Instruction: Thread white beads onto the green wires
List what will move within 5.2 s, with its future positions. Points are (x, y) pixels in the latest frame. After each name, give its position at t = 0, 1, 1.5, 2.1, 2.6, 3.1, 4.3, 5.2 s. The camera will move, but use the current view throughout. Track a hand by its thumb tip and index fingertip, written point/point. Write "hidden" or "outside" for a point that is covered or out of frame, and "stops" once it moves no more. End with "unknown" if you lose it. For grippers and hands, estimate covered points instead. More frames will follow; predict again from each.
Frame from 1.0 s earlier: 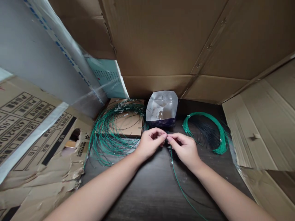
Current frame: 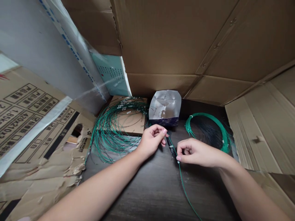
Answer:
green wire strand with white beads: (179, 163) (175, 161) (176, 164) (176, 167) (175, 167) (177, 168) (186, 159) (182, 160)
left hand: (170, 129)/(165, 133) (179, 145)/(173, 147) (178, 146)/(175, 146) (177, 143)/(174, 143) (179, 143)/(171, 141) (180, 145)/(173, 145) (193, 163)/(184, 164) (191, 158)/(180, 159)
right hand: (176, 159)/(180, 160) (172, 155)/(177, 161) (173, 154)/(179, 158) (176, 156)/(183, 160) (174, 136)/(172, 137) (172, 137)/(172, 141) (192, 126)/(191, 125) (180, 143)/(182, 151)

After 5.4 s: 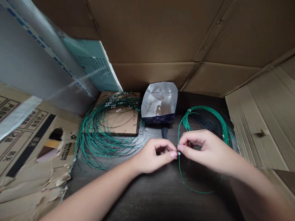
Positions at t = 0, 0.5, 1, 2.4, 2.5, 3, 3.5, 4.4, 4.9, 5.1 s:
green wire strand with white beads: (179, 163) (170, 164) (171, 169) (174, 180) (173, 180) (168, 183) (157, 185) (155, 178) (153, 173) (153, 173)
left hand: (182, 156)/(177, 157) (175, 143)/(169, 138) (179, 153)/(168, 147) (172, 143)/(172, 141) (172, 143)/(172, 142) (174, 144)/(172, 145) (172, 141)/(171, 147) (172, 138)/(172, 141) (172, 138)/(170, 145) (171, 138)/(169, 145)
right hand: (177, 149)/(181, 156) (168, 155)/(172, 163) (170, 137)/(168, 142) (164, 148)/(169, 158) (164, 149)/(169, 158) (173, 107)/(172, 109) (155, 113)/(155, 110) (176, 132)/(171, 132) (173, 138)/(172, 136) (173, 139)/(174, 134)

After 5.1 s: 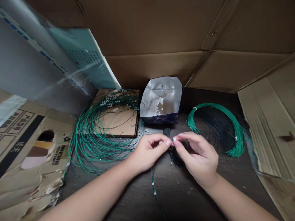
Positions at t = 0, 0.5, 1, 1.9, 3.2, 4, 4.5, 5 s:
green wire strand with white beads: (153, 184) (151, 179) stops
left hand: (174, 142)/(172, 150) (174, 144)/(173, 152) (176, 147)/(175, 152) (175, 145)/(176, 151) (176, 144)/(174, 151) (176, 144)/(174, 144) (173, 143)/(171, 148) (170, 140)/(167, 144)
right hand: (176, 142)/(178, 138) (176, 146)/(181, 135) (175, 145)/(176, 144) (176, 144)/(174, 145) (174, 143)/(173, 141) (176, 143)/(174, 145) (178, 141)/(178, 145) (170, 146)/(168, 146)

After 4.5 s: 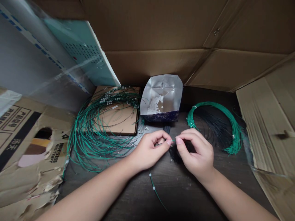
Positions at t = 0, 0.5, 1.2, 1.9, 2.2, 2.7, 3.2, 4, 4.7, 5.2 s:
green wire strand with white beads: (150, 175) (152, 175) (152, 175) (166, 173) (163, 171) (162, 174) (165, 174) (164, 177) (163, 178) (163, 181)
left hand: (173, 141)/(171, 145) (170, 137)/(167, 141) (166, 135)/(164, 139) (168, 138)/(167, 140) (172, 135)/(168, 133) (170, 137)/(170, 137) (173, 144)/(173, 144) (173, 137)/(168, 137) stops
right hand: (178, 139)/(177, 142) (169, 144)/(168, 143) (167, 141)/(166, 143) (183, 128)/(184, 130) (174, 135)/(171, 131) (173, 137)/(171, 139) (179, 137)/(175, 134) (170, 139)/(169, 140) (170, 139)/(168, 140) (171, 140)/(174, 135)

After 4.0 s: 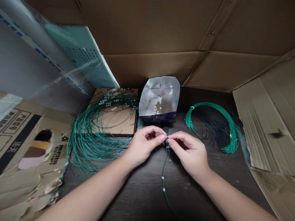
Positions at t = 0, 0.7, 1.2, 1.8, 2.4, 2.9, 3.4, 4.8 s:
right hand: (168, 140)/(167, 141) (168, 140)/(167, 141) (169, 140)/(172, 135) (168, 141)/(171, 138) (170, 141)/(173, 140) (170, 142)/(172, 141) (169, 142)/(171, 140) (172, 141)/(173, 138)

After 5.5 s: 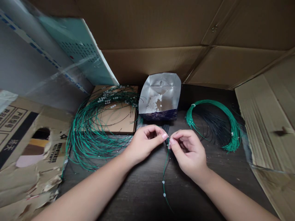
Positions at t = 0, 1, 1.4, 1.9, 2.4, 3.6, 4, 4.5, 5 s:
green wire strand with white beads: (163, 182) (163, 182) (163, 180) (162, 181) (163, 179) (162, 176) (165, 178) (168, 175) (169, 174)
left hand: (173, 136)/(164, 139) (176, 140)/(168, 139) (176, 142)/(166, 140) (173, 137)/(166, 140) (172, 138)/(167, 142) (169, 139)/(164, 143) (168, 136)/(161, 138) (167, 132)/(160, 135) (164, 131)/(158, 134)
right hand: (171, 141)/(173, 140) (172, 140)/(175, 143) (172, 141)/(174, 142) (171, 140)/(174, 143) (171, 141)/(174, 143) (168, 142)/(167, 148) (166, 142)/(166, 149) (167, 139)/(165, 140) (168, 138)/(166, 140)

